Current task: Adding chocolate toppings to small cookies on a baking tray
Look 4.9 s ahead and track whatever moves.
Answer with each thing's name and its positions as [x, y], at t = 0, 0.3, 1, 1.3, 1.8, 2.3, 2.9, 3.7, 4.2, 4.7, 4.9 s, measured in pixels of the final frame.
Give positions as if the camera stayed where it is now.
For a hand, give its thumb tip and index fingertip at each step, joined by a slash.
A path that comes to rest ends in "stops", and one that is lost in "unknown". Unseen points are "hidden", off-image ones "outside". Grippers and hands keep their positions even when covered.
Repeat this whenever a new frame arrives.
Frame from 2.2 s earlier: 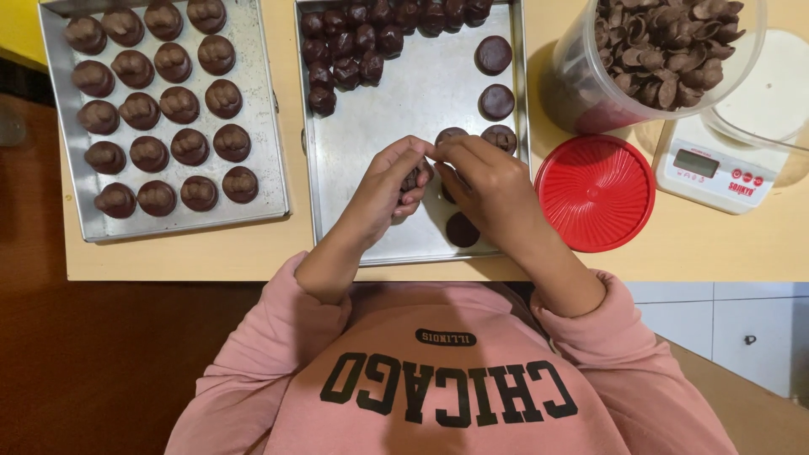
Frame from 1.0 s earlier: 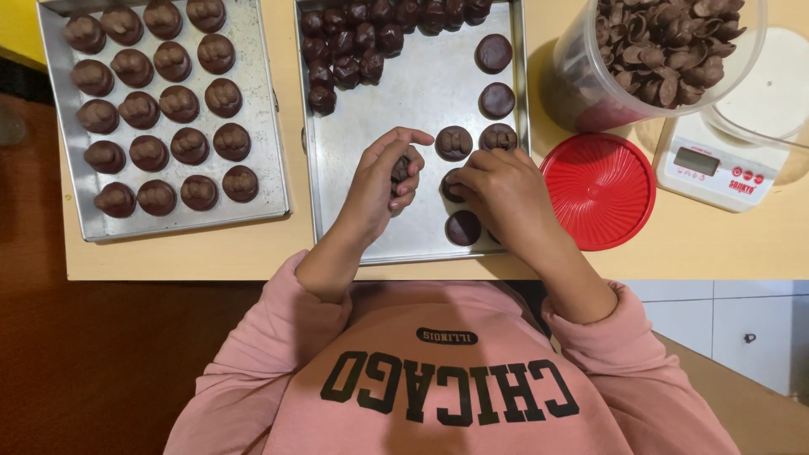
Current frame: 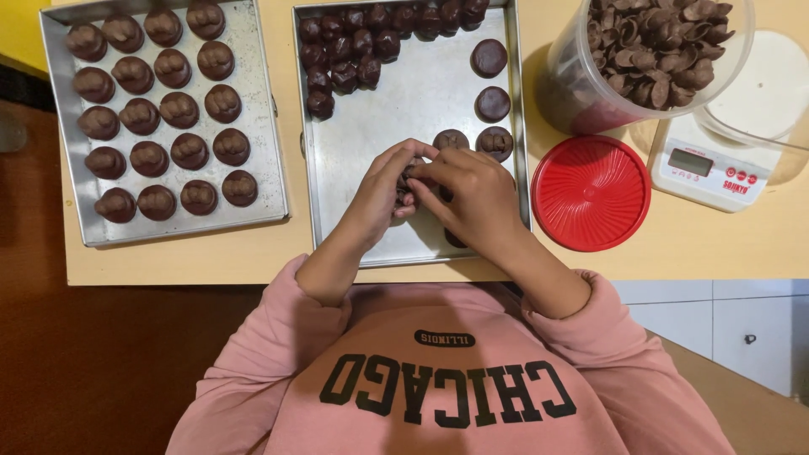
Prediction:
chocolate cereal flake: hidden [412, 166] [427, 167] [433, 163] [459, 176] [457, 186] [457, 187] hidden hidden [455, 188] [455, 188]
chocolate cereal flake: hidden hidden hidden hidden hidden hidden hidden [433, 165] [434, 159] [473, 180] [468, 184]
left hand: [409, 150]/[438, 160] [409, 145]/[438, 162] [424, 148]/[425, 168] [423, 147]/[430, 167] [432, 161]/[453, 172] [421, 155]/[447, 157] [412, 149]/[444, 152] [423, 155]/[442, 178] [424, 153]/[439, 178] [416, 148]/[438, 170] [416, 148]/[439, 169]
right hand: [415, 182]/[416, 178] [417, 173]/[419, 173] [437, 173]/[432, 154] [443, 170]/[436, 154] [458, 192]/[462, 165] [461, 199]/[461, 176] [465, 194]/[465, 182] [427, 164]/[426, 163] [429, 169]/[425, 146] [475, 191]/[474, 174] [472, 193]/[470, 177]

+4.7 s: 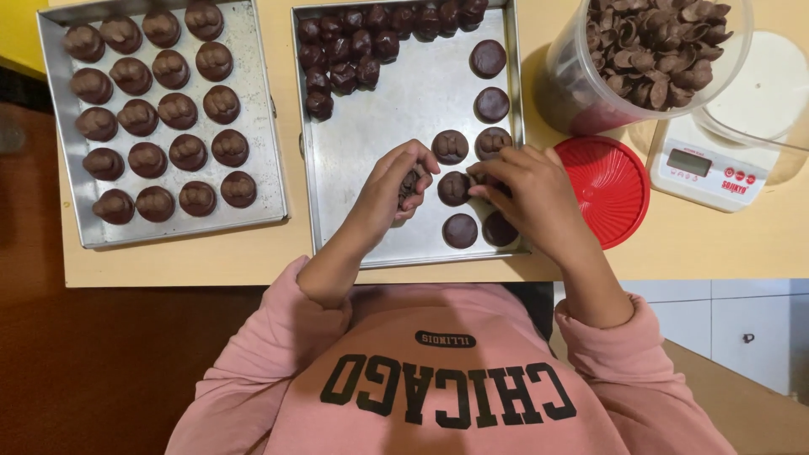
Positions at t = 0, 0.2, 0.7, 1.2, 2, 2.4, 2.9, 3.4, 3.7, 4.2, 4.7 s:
chocolate cereal flake: hidden hidden hidden hidden [417, 172] [426, 164] [438, 160] [465, 147] [488, 184] [488, 189] hidden
left hand: [415, 148]/[437, 170] [416, 148]/[438, 170] [416, 149]/[438, 170] [415, 148]/[441, 163] [411, 149]/[438, 165] [418, 148]/[431, 172] [420, 147]/[434, 168] [412, 144]/[430, 169] [406, 141]/[422, 165] [407, 144]/[421, 165] [399, 137]/[413, 156]
right hand: [475, 192]/[474, 175] [471, 193]/[469, 177] [471, 192]/[470, 181] [443, 174]/[442, 164] [432, 161]/[431, 158] [433, 156]/[426, 151] [431, 170]/[430, 147] [464, 159]/[461, 136] [492, 195]/[495, 180] [494, 194]/[495, 185] [461, 186]/[461, 176]

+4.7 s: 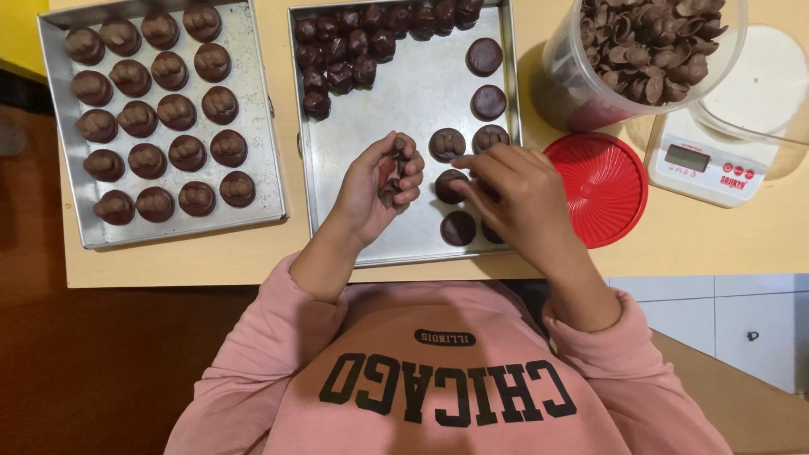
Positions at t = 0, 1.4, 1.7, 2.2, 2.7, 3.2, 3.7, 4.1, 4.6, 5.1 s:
handful of chocolate cereal flakes: [394, 174] [401, 173] [393, 173] [394, 171] [395, 171] [406, 163] [409, 171] stops
chocolate cereal flake: hidden [417, 170] [508, 136] [500, 183] stops
chocolate cereal flake: hidden hidden hidden hidden hidden hidden [404, 164] [497, 142] [511, 170] [507, 190]
left hand: [396, 134]/[410, 152] [402, 141]/[416, 158] [397, 138]/[408, 156] [398, 139]/[408, 155] [398, 139]/[408, 155] [392, 137]/[416, 145] [396, 137]/[434, 139] [396, 136]/[444, 139] stops
right hand: [458, 182]/[458, 171] [423, 175]/[418, 151] [495, 157]/[501, 125] [503, 195]/[499, 180] [500, 194]/[499, 184] [450, 171]/[449, 162] [416, 167]/[412, 159] [502, 146]/[498, 135] [520, 174]/[516, 170] [516, 213]/[524, 197]

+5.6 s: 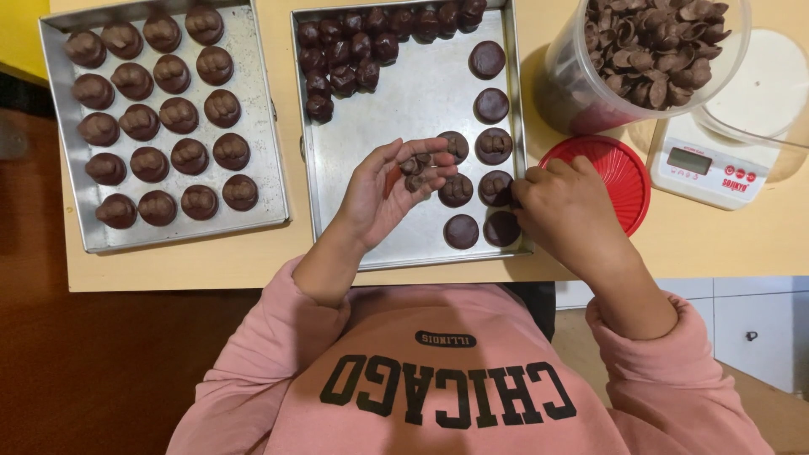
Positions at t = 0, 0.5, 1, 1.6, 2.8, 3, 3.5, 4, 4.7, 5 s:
left hand: [399, 140]/[445, 142] [400, 141]/[446, 143] [400, 141]/[446, 143] [400, 141]/[446, 143] [401, 140]/[447, 141] [403, 141]/[450, 141] [424, 152]/[445, 145] [447, 161]/[444, 147] [451, 168]/[447, 147] [451, 168]/[447, 148]
right hand: [522, 216]/[526, 200] [523, 217]/[527, 206] [520, 217]/[525, 203] [514, 214]/[528, 180] [490, 189]/[491, 168] [423, 195]/[423, 180] [445, 168]/[446, 144] [443, 169]/[450, 152] [449, 163]/[451, 149] [446, 161]/[449, 154]

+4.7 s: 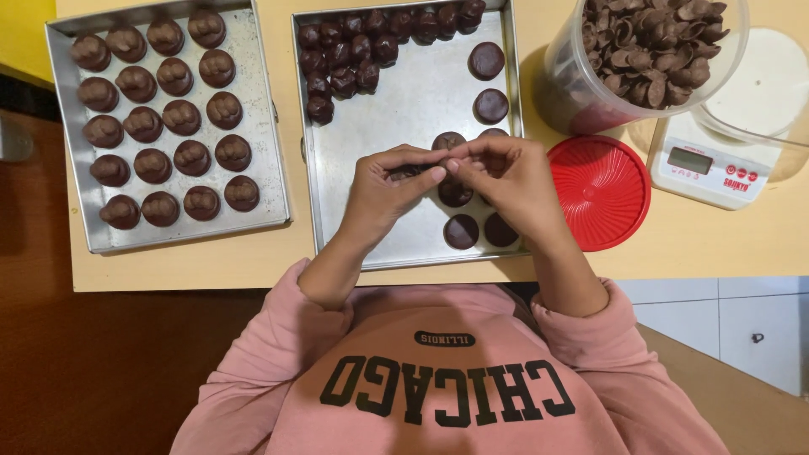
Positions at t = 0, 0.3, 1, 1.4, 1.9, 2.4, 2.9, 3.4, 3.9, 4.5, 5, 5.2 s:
handful of chocolate cereal flakes: [404, 172] [405, 172] [420, 162] [409, 181] [402, 180] [398, 177] [394, 177] [392, 178] [393, 177] [406, 194] [399, 186] [396, 188]
chocolate cereal flake: [446, 162] [447, 161] [466, 146] [447, 155] [423, 165] [459, 205] [441, 239] [448, 243] [449, 239] stops
left hand: [450, 172]/[446, 151] [449, 172]/[445, 152] [419, 148]/[445, 139] [396, 139]/[445, 137] [393, 136]/[441, 136] [397, 149]/[422, 144] [394, 149]/[418, 143] [393, 149]/[415, 143] [393, 149]/[417, 143] [390, 146]/[438, 147] [394, 145]/[436, 145] [403, 145]/[440, 140]
right hand: [448, 167]/[450, 153] [444, 165]/[448, 158] [461, 149]/[464, 141] [418, 173]/[415, 167] [430, 160]/[426, 156] [468, 207]/[457, 193] [458, 240]/[438, 241] [456, 244]/[437, 231] [458, 238]/[440, 229] [423, 185]/[417, 176] [415, 183]/[401, 171] [421, 184]/[416, 165]

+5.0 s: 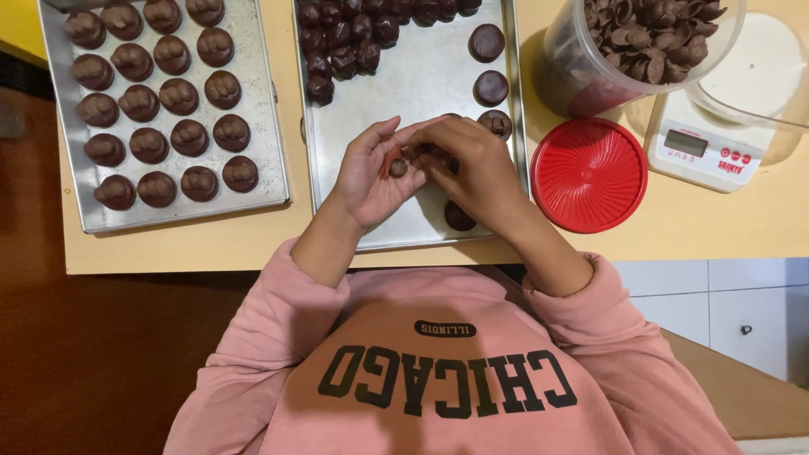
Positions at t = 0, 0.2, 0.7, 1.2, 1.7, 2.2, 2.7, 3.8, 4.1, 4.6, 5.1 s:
handful of chocolate cereal flakes: [399, 164] [396, 165] [397, 161] [397, 156] [389, 160] [389, 160] [395, 159] [380, 154] stops
chocolate cereal flake: [412, 152] [422, 150] [432, 146] [468, 206] [462, 212] stops
chocolate cereal flake: hidden hidden hidden hidden hidden hidden hidden hidden [647, 16] [499, 182] [473, 209]
left hand: [395, 121]/[436, 123] [404, 120]/[441, 116] [427, 142]/[437, 131] [407, 125]/[425, 125] [399, 125]/[411, 125] [398, 125]/[413, 123] [390, 120]/[428, 113] [389, 125]/[391, 133] stops
right hand: [417, 157]/[404, 143] [423, 156]/[419, 135] [434, 155]/[433, 134] [470, 215]/[465, 198] [468, 220]/[461, 208] [470, 220]/[466, 208] [465, 219]/[462, 206] [637, 57]/[633, 34] [654, 29]/[652, 11] [500, 199]/[489, 170] [476, 222]/[470, 205]

